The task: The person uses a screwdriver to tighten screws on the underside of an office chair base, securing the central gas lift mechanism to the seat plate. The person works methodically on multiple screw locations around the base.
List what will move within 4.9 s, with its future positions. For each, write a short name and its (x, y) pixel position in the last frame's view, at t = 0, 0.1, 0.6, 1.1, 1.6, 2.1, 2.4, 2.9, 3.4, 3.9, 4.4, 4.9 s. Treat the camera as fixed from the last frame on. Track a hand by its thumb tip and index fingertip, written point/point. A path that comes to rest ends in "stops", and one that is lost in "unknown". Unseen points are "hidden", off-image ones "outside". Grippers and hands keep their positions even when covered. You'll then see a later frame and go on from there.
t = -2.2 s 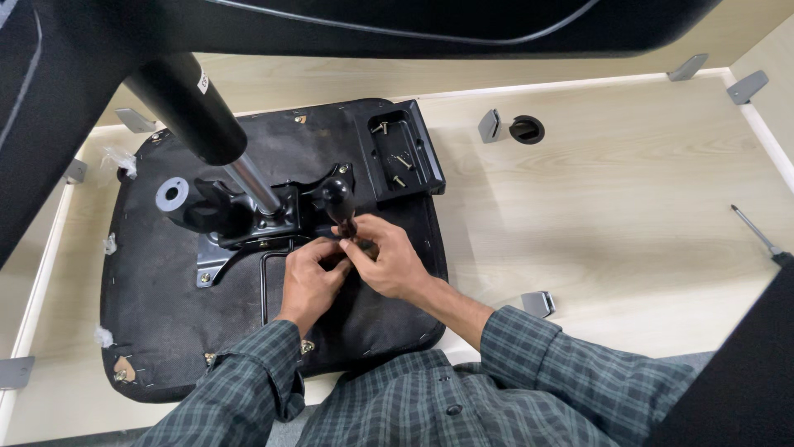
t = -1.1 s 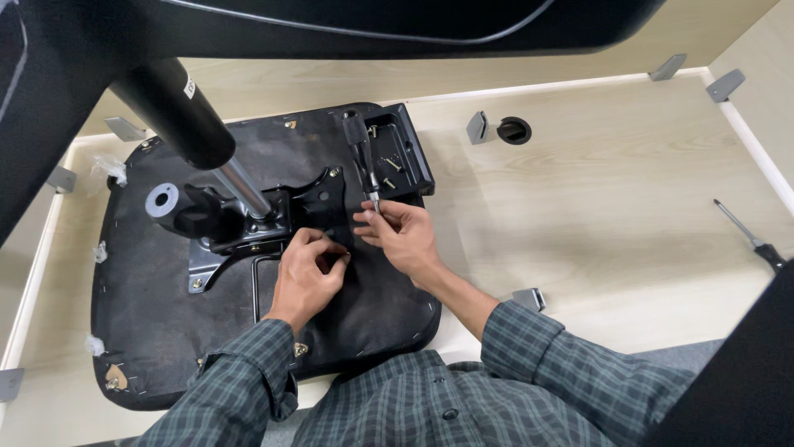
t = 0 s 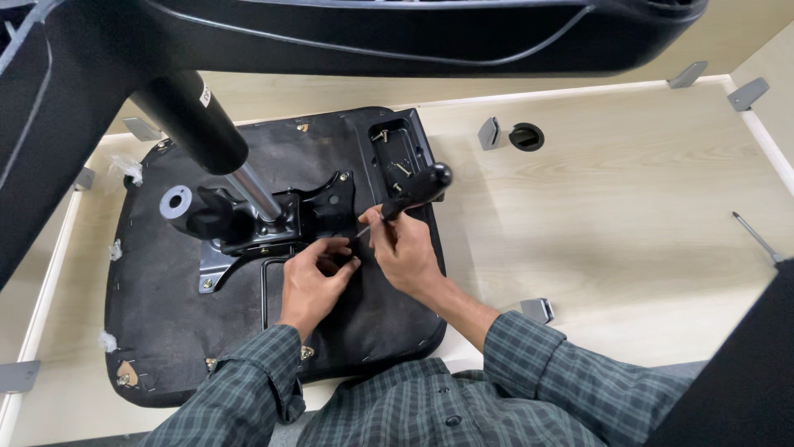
black-handled screwdriver: (399, 204) (392, 208) (367, 223) (385, 202) (365, 132) (343, 118) (332, 115) (336, 116) (329, 123) (339, 132) (308, 138) (321, 120)
left hand: (355, 263)/(345, 242) (353, 263)/(338, 236) (353, 264)/(351, 254) (358, 257)/(354, 247) (340, 182)/(327, 165) (341, 166)/(337, 157) (341, 161)/(339, 158) (344, 164)/(338, 163) (343, 167)/(335, 169) (341, 166)/(337, 168) (339, 161)/(333, 160) (341, 164)/(336, 158)
right hand: (371, 215)/(366, 221) (366, 221)/(364, 232) (350, 242)/(356, 254) (363, 204)/(365, 207) (345, 138)/(359, 134) (326, 127)/(336, 122) (320, 132)/(330, 106) (313, 121)/(329, 109) (318, 131)/(324, 97) (326, 145)/(325, 118) (293, 149)/(304, 129) (307, 130)/(310, 115)

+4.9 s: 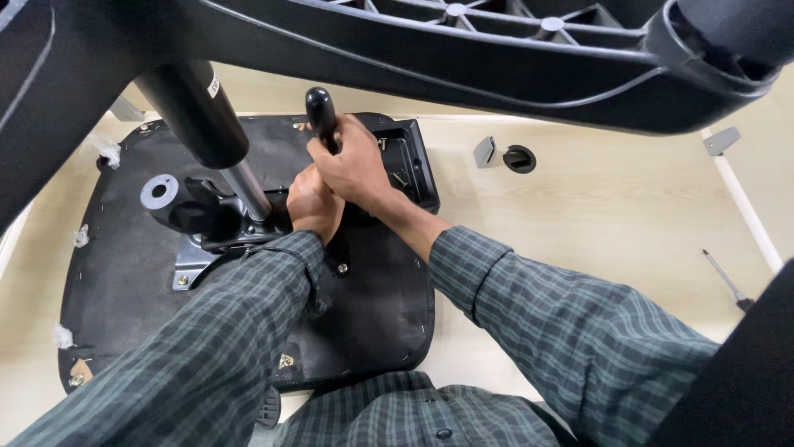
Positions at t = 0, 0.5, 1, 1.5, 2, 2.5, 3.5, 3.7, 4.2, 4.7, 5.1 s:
black-handled screwdriver: (328, 133) (366, 120) (346, 183) (338, 192) (342, 197) stops
left hand: (340, 177)/(336, 170) (337, 182)/(339, 178) (329, 175)/(323, 171) (324, 185)/(316, 176) (328, 190)/(323, 172) (325, 180)/(324, 166) (328, 185)/(327, 166) stops
right hand: (313, 141)/(316, 126) (343, 105)/(350, 107) (320, 165)/(323, 190) (315, 178)/(314, 199) (315, 182)/(318, 197) (315, 183)/(316, 192) (317, 185)/(316, 188) (319, 185)/(320, 189) (320, 185)/(321, 186) (319, 186)/(320, 193) (319, 186)/(320, 186)

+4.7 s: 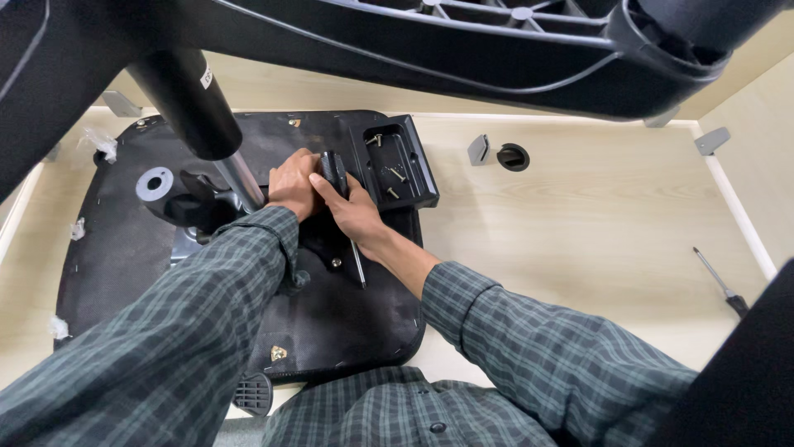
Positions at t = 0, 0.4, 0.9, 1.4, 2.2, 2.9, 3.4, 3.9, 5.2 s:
black-handled screwdriver: (340, 189) (341, 189) (342, 189) (343, 188) (343, 188) (342, 188) (342, 189) (343, 189) (362, 143)
left hand: (326, 180)/(320, 159) (324, 182)/(322, 160) (324, 176)/(323, 163) (327, 179)/(323, 172) (328, 179)/(320, 165) (330, 179)/(322, 163) (328, 181)/(322, 166) (330, 180)/(322, 161) (326, 173)/(339, 163)
right hand: (314, 177)/(315, 185) (313, 177)/(314, 179) (318, 177)/(317, 176) (318, 178)/(317, 180) (316, 179)/(319, 182) (317, 178)/(316, 181) (317, 180)/(318, 178) (316, 179)/(317, 181) (335, 124)/(353, 160)

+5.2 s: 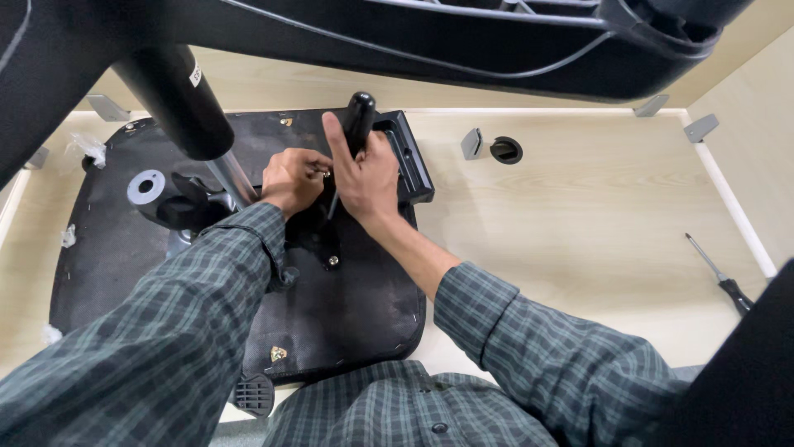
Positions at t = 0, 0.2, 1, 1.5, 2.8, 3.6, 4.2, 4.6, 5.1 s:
black-handled screwdriver: (352, 142) (358, 129) (325, 133) (314, 125) (312, 122) (365, 104) (323, 173) (326, 174) (334, 173)
left hand: (318, 174)/(330, 163) (315, 179)/(331, 164) (330, 173)/(322, 166) (330, 171)/(324, 165) (328, 174)/(318, 163) (329, 174)/(328, 164) (325, 178)/(315, 160) (321, 180)/(311, 169) (328, 183)/(316, 178)
right hand: (325, 123)/(344, 159) (326, 109)/(356, 140) (295, 127)/(320, 132) (299, 133)/(322, 116) (303, 135)/(306, 111) (346, 86)/(351, 90) (304, 178)/(304, 195) (310, 183)/(311, 193) (319, 178)/(324, 190)

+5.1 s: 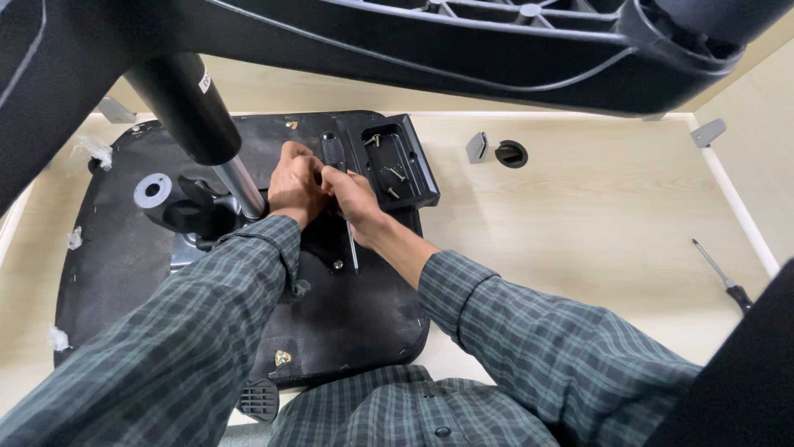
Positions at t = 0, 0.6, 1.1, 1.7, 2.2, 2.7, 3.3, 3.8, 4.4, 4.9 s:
black-handled screwdriver: (339, 174) (346, 176) (345, 176) (374, 127) (370, 122) (349, 128) (343, 125) (328, 132) (328, 120) (333, 117)
left hand: (333, 184)/(321, 179) (332, 180)/(325, 175) (335, 180)/(325, 173) (323, 187)/(327, 172) stops
right hand: (324, 179)/(329, 191) (332, 179)/(335, 193) (332, 179)/(334, 193) (353, 105)/(353, 132) (353, 109)/(358, 128) (328, 123)/(343, 130) (324, 125)/(340, 131) (302, 145)/(328, 133) (316, 130)/(327, 119) (320, 123)/(331, 116)

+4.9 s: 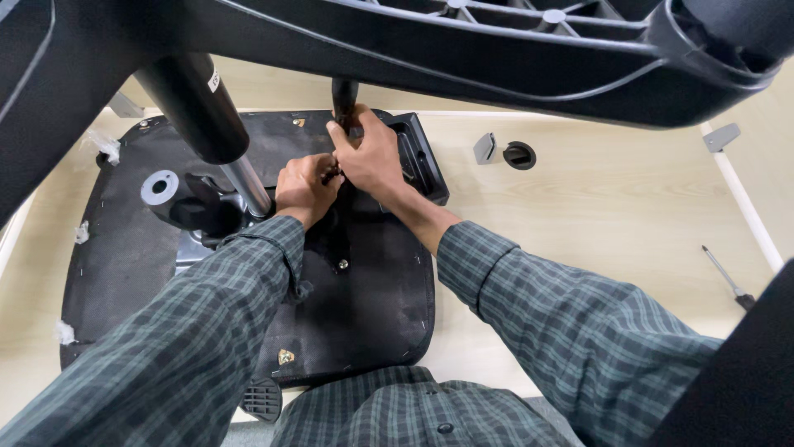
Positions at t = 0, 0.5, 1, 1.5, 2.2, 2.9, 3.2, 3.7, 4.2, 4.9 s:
black-handled screwdriver: (344, 119) (343, 127) (344, 126) (346, 165) (340, 187) (342, 185) (344, 185) (344, 185) (359, 142) (351, 138)
right hand: (331, 125)/(342, 118) (319, 133)/(348, 132) (323, 129)/(349, 127) (329, 170)/(334, 179) (323, 189)/(330, 188) (325, 189)/(330, 186) (327, 190)/(332, 191) (327, 190)/(332, 191) (336, 128)/(349, 154) (321, 130)/(342, 143)

